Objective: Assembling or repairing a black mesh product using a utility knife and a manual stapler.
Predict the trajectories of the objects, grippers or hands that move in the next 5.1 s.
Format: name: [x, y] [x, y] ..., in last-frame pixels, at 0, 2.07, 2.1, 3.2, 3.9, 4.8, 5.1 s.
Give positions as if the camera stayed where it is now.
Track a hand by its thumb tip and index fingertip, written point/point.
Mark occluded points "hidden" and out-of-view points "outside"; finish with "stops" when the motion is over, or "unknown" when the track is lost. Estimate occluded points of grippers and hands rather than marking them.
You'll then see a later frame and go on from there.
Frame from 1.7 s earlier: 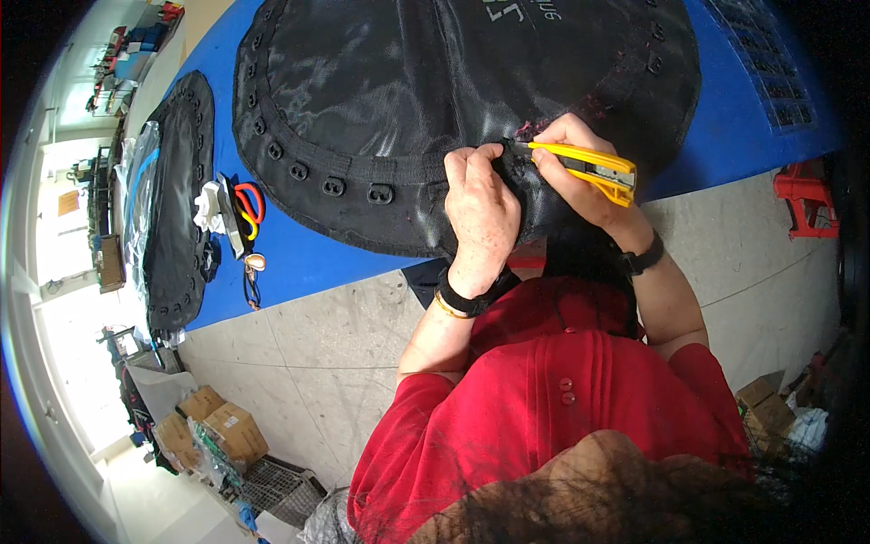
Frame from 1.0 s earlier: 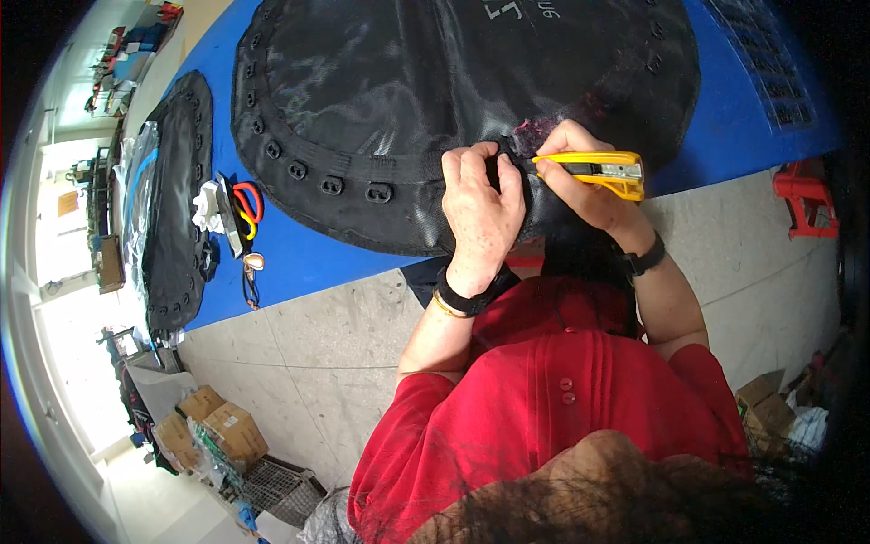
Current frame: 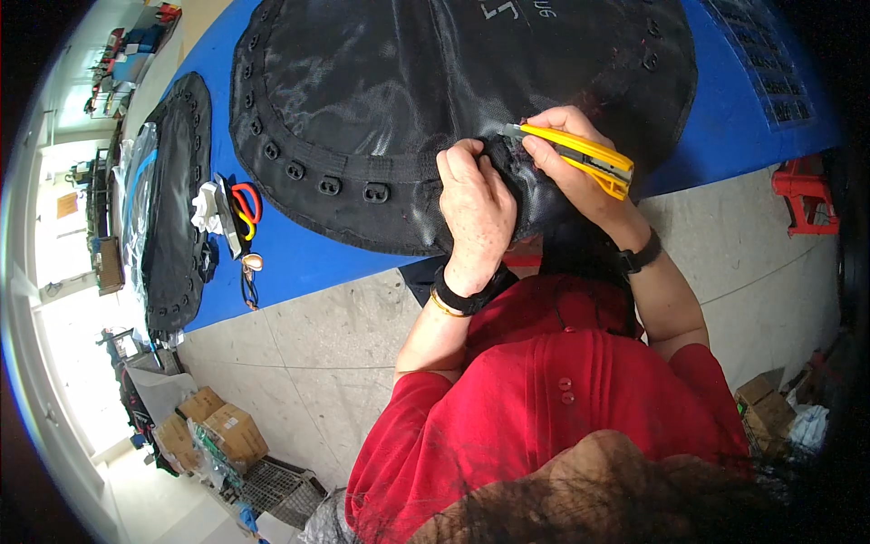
yellow utility knife: [582, 152] [590, 167] [591, 167] [583, 166] [588, 159] [585, 149] [581, 151]
left hand: [484, 162]/[476, 146] [508, 161]/[495, 160] [507, 161]/[494, 161] [484, 160]/[467, 160] [486, 157]/[471, 154] [485, 157]/[479, 144] [485, 157]/[477, 145]
right hand: [529, 143]/[535, 127] [538, 150]/[546, 144] [538, 150]/[545, 144] [533, 152]/[541, 142] [535, 147]/[539, 135] [532, 139]/[534, 123] [528, 143]/[533, 128]

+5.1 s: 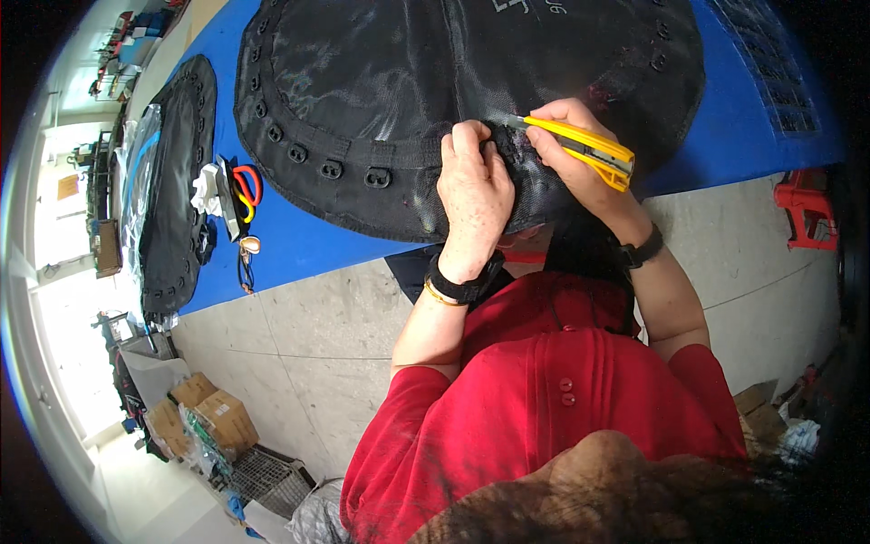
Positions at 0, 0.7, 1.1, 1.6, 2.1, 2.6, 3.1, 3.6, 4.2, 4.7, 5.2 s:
yellow utility knife: [586, 146] [592, 152] [595, 154] [655, 141] [668, 133] [677, 142] [676, 146] [666, 129] [656, 117] [657, 120] [658, 128]
black webbing strap: [495, 136] [497, 135] [495, 135] [474, 153] [461, 182] stops
left hand: [490, 147]/[482, 134] [487, 147]/[481, 133] [486, 144]/[479, 131] [463, 160]/[456, 144] [431, 187]/[421, 161] [452, 196]/[434, 168] [455, 201]/[431, 170] [441, 190]/[420, 163] stops
right hand: [533, 135]/[538, 120] [540, 141]/[545, 136] [542, 148]/[550, 145] [617, 117]/[618, 115] [638, 107]/[641, 107] [645, 114]/[648, 114] [643, 116]/[646, 116] [629, 104]/[634, 110] [621, 97]/[628, 104] [622, 99]/[629, 104] [629, 106]/[634, 107]

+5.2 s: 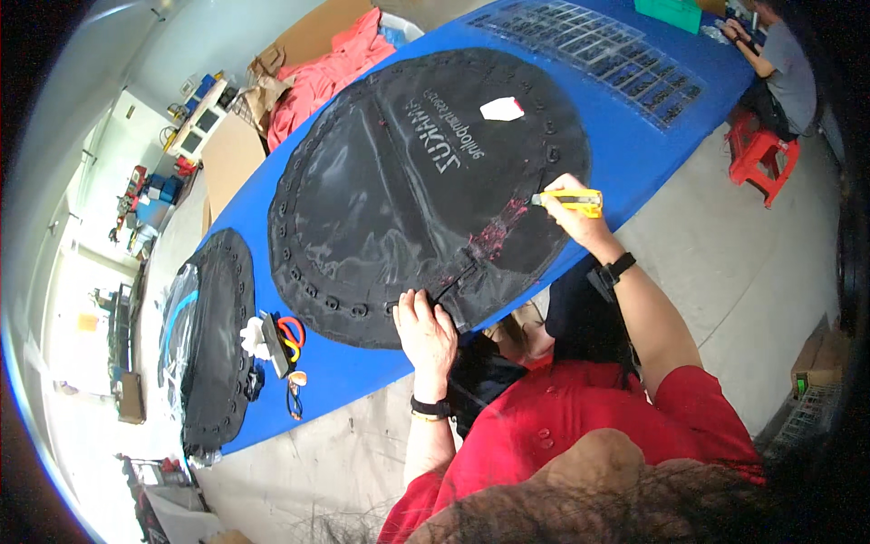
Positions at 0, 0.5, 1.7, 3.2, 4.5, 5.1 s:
yellow utility knife: [571, 200] [576, 203] [576, 203] [521, 244] stops
black webbing strap: [450, 292] [450, 292] [453, 285] [456, 264] stops
left hand: [438, 308]/[421, 291] [438, 309]/[420, 291] [443, 297]/[432, 271] [466, 266]/[448, 258] [463, 268]/[452, 268] [463, 266]/[452, 269]
right hand: [546, 197]/[549, 196] [546, 197]/[551, 195] [547, 197]/[552, 195] [486, 247]/[488, 239] stops

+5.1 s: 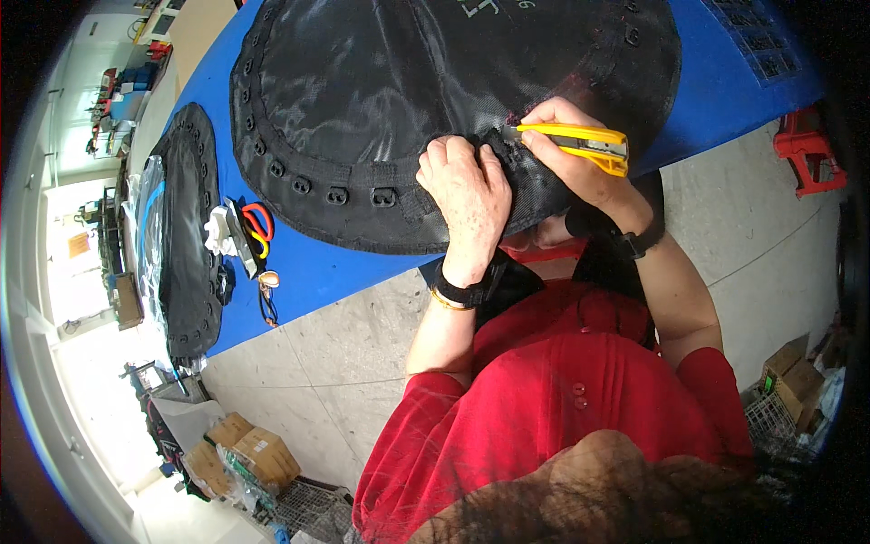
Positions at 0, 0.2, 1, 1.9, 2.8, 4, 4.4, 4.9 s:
yellow utility knife: [579, 143] [582, 145] [583, 150] [598, 150] [600, 151] [594, 149] [592, 143] [590, 138]
black webbing strap: [473, 141] [473, 143] hidden [476, 140] [464, 177] [459, 182] [462, 174] [467, 162]
right hand: [527, 134]/[531, 127] [529, 138]/[538, 136] [532, 140]/[535, 130] [543, 146]/[549, 145] [558, 143]/[557, 135] [551, 141]/[549, 133] [547, 136]/[546, 129] [544, 130]/[545, 126]

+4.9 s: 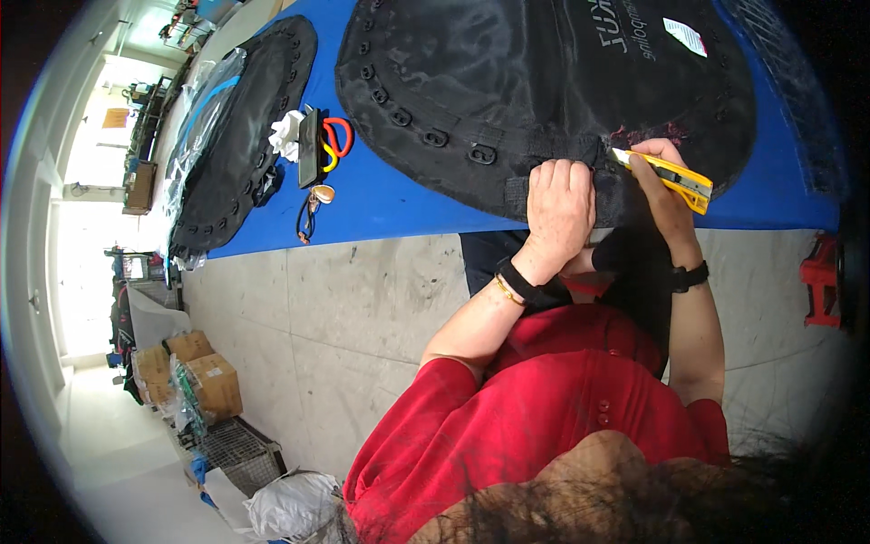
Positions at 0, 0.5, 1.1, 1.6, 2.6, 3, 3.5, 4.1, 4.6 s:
black webbing strap: [561, 158] [563, 156] [583, 200] [563, 185] stops
left hand: [589, 180]/[584, 177] [591, 177]/[584, 176] [569, 284]/[575, 272] [471, 228]/[469, 206] [460, 215]/[450, 204] [468, 218]/[461, 201] [463, 222]/[456, 208] stops

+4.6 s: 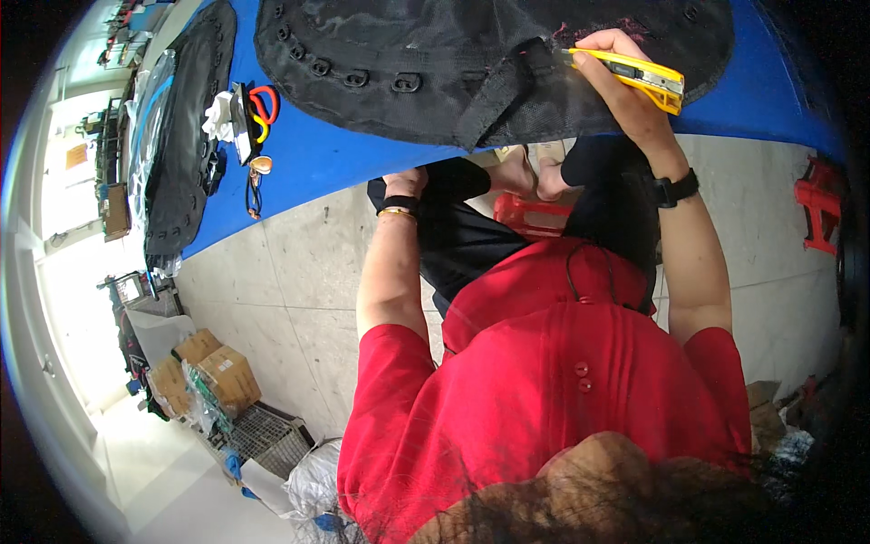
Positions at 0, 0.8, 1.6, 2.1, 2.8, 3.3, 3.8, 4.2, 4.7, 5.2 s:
black webbing strap: [498, 92] [498, 92] [498, 92] [498, 92] [498, 92] [498, 92] [498, 92] [517, 49] [520, 52] [526, 52]
left hand: [419, 156]/[413, 146] [415, 158]/[411, 146] [534, 259]/[526, 231] [543, 451]/[545, 390] [441, 432]/[493, 376] [316, 438]/[375, 422] [502, 92]/[494, 77] [533, 67]/[502, 45] [534, 71]/[505, 56] [536, 69]/[511, 67]

